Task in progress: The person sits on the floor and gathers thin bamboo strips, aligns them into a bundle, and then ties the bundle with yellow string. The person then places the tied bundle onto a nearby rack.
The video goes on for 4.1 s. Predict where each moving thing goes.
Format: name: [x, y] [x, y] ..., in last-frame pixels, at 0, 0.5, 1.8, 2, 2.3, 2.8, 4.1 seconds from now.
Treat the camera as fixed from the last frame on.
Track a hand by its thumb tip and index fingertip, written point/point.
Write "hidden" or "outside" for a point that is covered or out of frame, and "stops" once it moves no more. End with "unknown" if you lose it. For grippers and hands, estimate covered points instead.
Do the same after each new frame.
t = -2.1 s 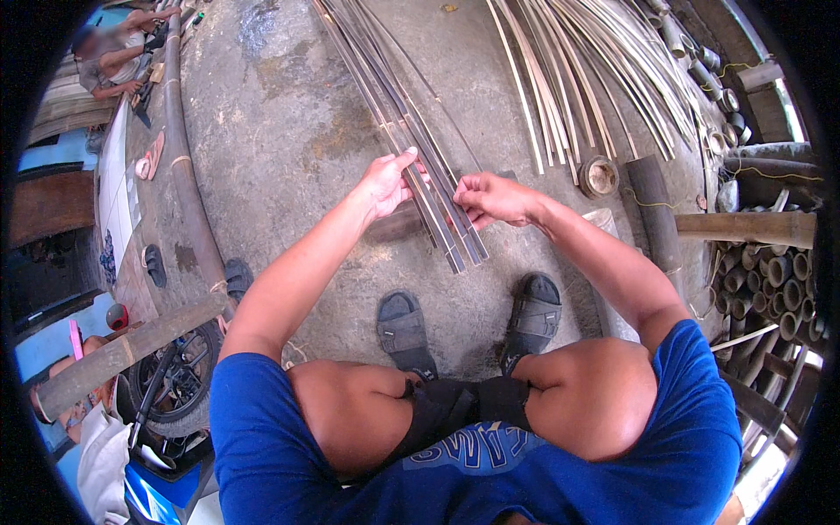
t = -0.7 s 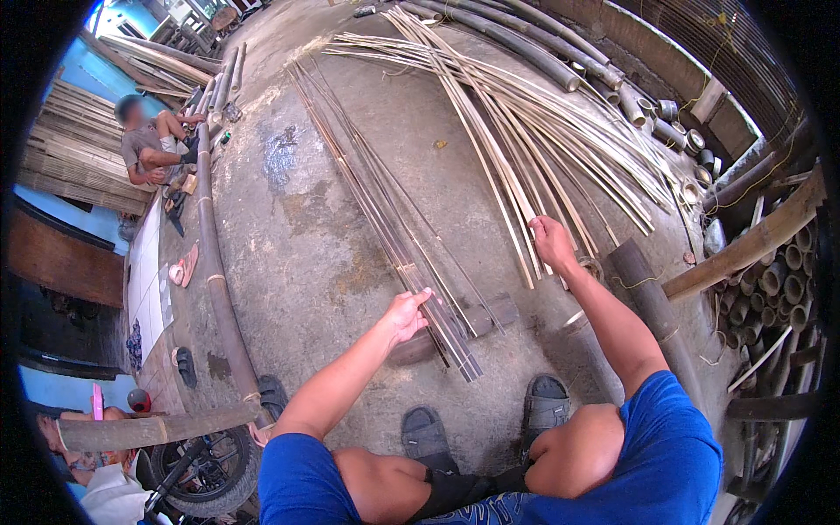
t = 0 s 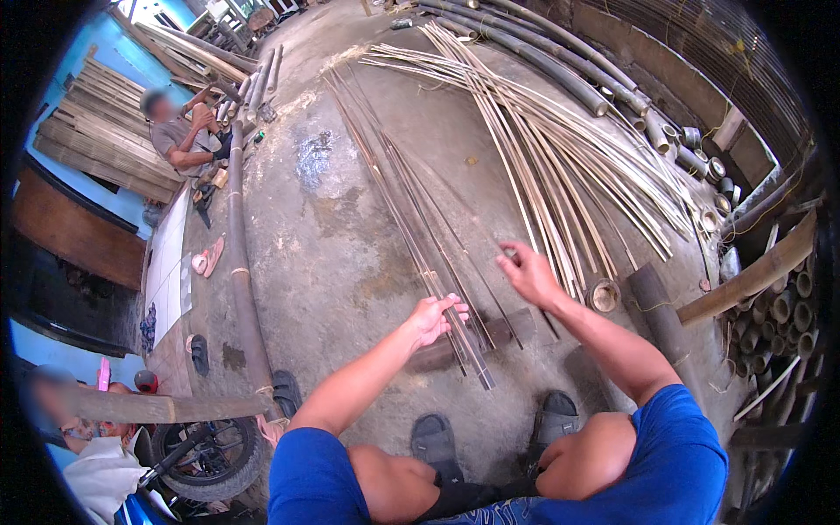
bunch of dark bamboo strips: [404, 234] [406, 234] [408, 216] [395, 220] [392, 224] [407, 239] [428, 257]
left hand: [453, 295]/[459, 299] [449, 301]/[454, 306] [460, 282]/[471, 284] [436, 281]/[446, 282] [417, 283]/[422, 285] [446, 302]/[451, 304] [459, 299]/[447, 286]
right hand: [501, 260]/[505, 247] [621, 188]/[622, 185] [505, 281]/[509, 268] [525, 252]/[528, 239] [538, 242]/[532, 242] [520, 269]/[524, 245] [514, 281]/[515, 276]

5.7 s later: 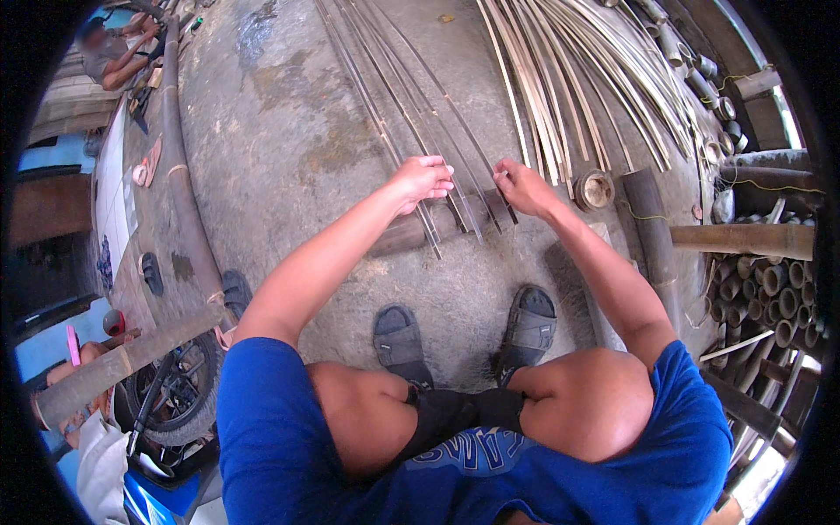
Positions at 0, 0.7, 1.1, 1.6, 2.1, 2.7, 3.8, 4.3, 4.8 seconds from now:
bunch of dark bamboo strips: [396, 118] [392, 131] [392, 122] [407, 112] [406, 119] [440, 86] [447, 91] [424, 112] [415, 110]
left hand: [452, 168]/[449, 165] [415, 176]/[414, 178] [412, 160]/[418, 163] [432, 172]/[429, 173] [432, 180]/[432, 182] [437, 165]/[432, 171] [450, 164]/[448, 175] [453, 176]/[449, 179] [453, 176]/[457, 177]
right hand: [497, 177]/[497, 173] [445, 215]/[446, 217] [438, 211]/[439, 209] [477, 189]/[482, 190] [453, 210]/[457, 211] [496, 176]/[509, 180] [496, 177]/[495, 173] [473, 212]/[475, 210] [463, 193]/[466, 213]

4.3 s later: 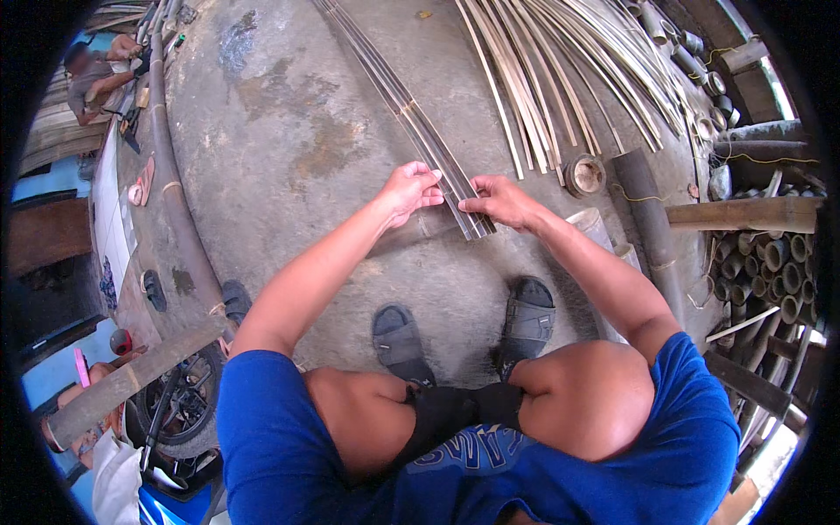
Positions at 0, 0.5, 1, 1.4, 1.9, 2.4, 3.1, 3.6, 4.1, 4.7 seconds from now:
bunch of dark bamboo strips: [407, 109] [397, 108] [393, 112] [395, 110] [394, 109] [370, 81] [370, 77] [394, 73] [377, 67] [364, 71]
left hand: [441, 171]/[438, 174] [440, 171]/[444, 171] [437, 176]/[440, 177] [440, 173]/[442, 174] [441, 174]/[444, 175] [437, 176]/[439, 179] [439, 177]/[442, 179] [475, 177]/[479, 179] [460, 167]/[462, 171] [452, 170]/[456, 174]
right hand: [463, 206]/[465, 203] [450, 188]/[456, 207] [465, 211]/[470, 213] [466, 210]/[474, 215] [467, 197]/[467, 198] [535, 117]/[535, 101] [694, 71]/[698, 75] [468, 153]/[467, 156] [501, 158]/[499, 145] [526, 89]/[523, 86]

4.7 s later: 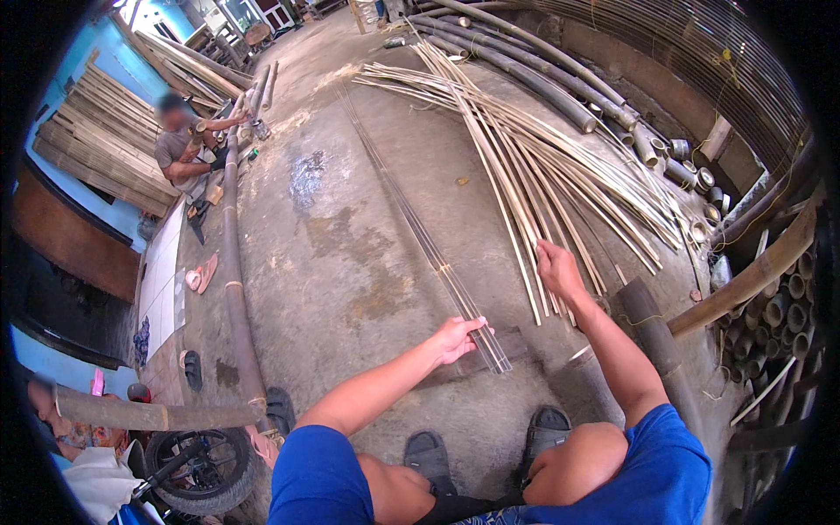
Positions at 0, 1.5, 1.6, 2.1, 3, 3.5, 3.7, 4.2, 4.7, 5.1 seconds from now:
short bamboo log: [470, 358] [470, 358] [470, 358] [470, 358] [470, 358] [470, 358] [470, 358] [470, 358] [470, 358] [487, 340]
long thin bamboo strip: hidden hidden hidden hidden [455, 256] [442, 246] [437, 243] [426, 235] [457, 235] [460, 241]
left hand: [486, 319]/[489, 322] [499, 323]/[503, 327] [501, 322]/[505, 326] [503, 318]/[507, 323] [495, 313]/[500, 318] [494, 304]/[497, 314] [486, 308]/[488, 313] [471, 307]/[470, 312] [513, 327]/[513, 326] [459, 381]/[458, 344]
right hand: [543, 248]/[541, 245] [656, 200]/[651, 194] [668, 187]/[665, 173] [496, 290]/[500, 274] [522, 256]/[527, 238] [536, 240]/[536, 227] [557, 221]/[554, 210] [650, 190]/[652, 185] [506, 295]/[508, 282] [508, 316]/[513, 294]

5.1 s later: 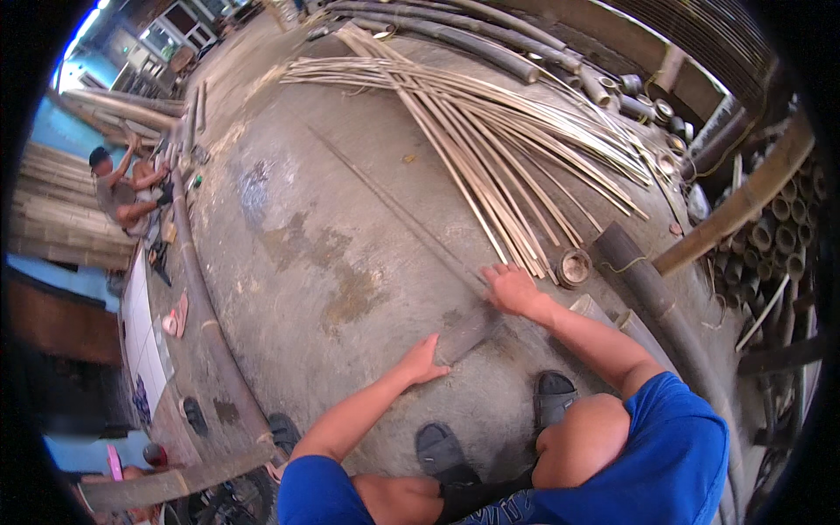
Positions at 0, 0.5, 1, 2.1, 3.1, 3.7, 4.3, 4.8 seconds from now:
short bamboo log: [462, 333] [510, 332] [716, 321] [751, 302] [751, 302] hidden hidden hidden
long thin bamboo strip: [413, 226] [413, 226] [435, 251] [297, 139] hidden hidden hidden outside
left hand: [449, 369]/[438, 332] [439, 338]/[419, 297] [458, 275]/[449, 286] [498, 286]/[493, 298] unknown
right hand: [481, 293]/[482, 270] [539, 369]/[539, 322] [718, 363]/[740, 334] [653, 350]/[613, 333] unknown

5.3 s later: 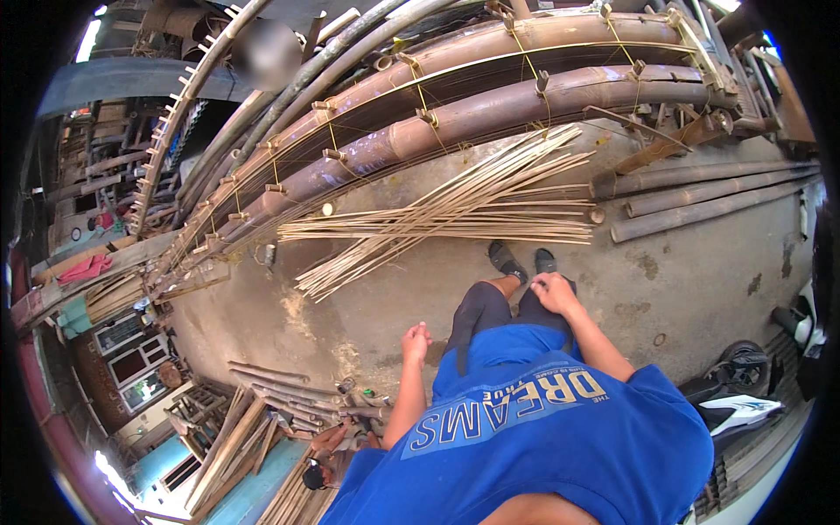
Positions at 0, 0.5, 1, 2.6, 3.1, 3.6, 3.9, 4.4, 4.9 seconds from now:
pile of pale bamboo strips: [433, 220] [433, 220] [433, 220] [430, 219] [430, 217] [432, 220] [431, 233] [456, 277] [462, 310]
left hand: [422, 322]/[424, 326] [377, 303]/[376, 308] [380, 241]/[374, 224] [410, 215]/[407, 223] [417, 211]/[412, 213] [413, 214]/[405, 214] [401, 234]/[398, 234] [412, 283]/[401, 280] [438, 308]/[426, 307]
right hand: [535, 284]/[536, 278] [542, 234]/[545, 233] [420, 247]/[432, 260] [419, 233]/[416, 229] [425, 226]/[422, 223] [423, 228]/[420, 223] [408, 248]/[409, 244] [419, 297]/[417, 289] [443, 320]/[438, 314]

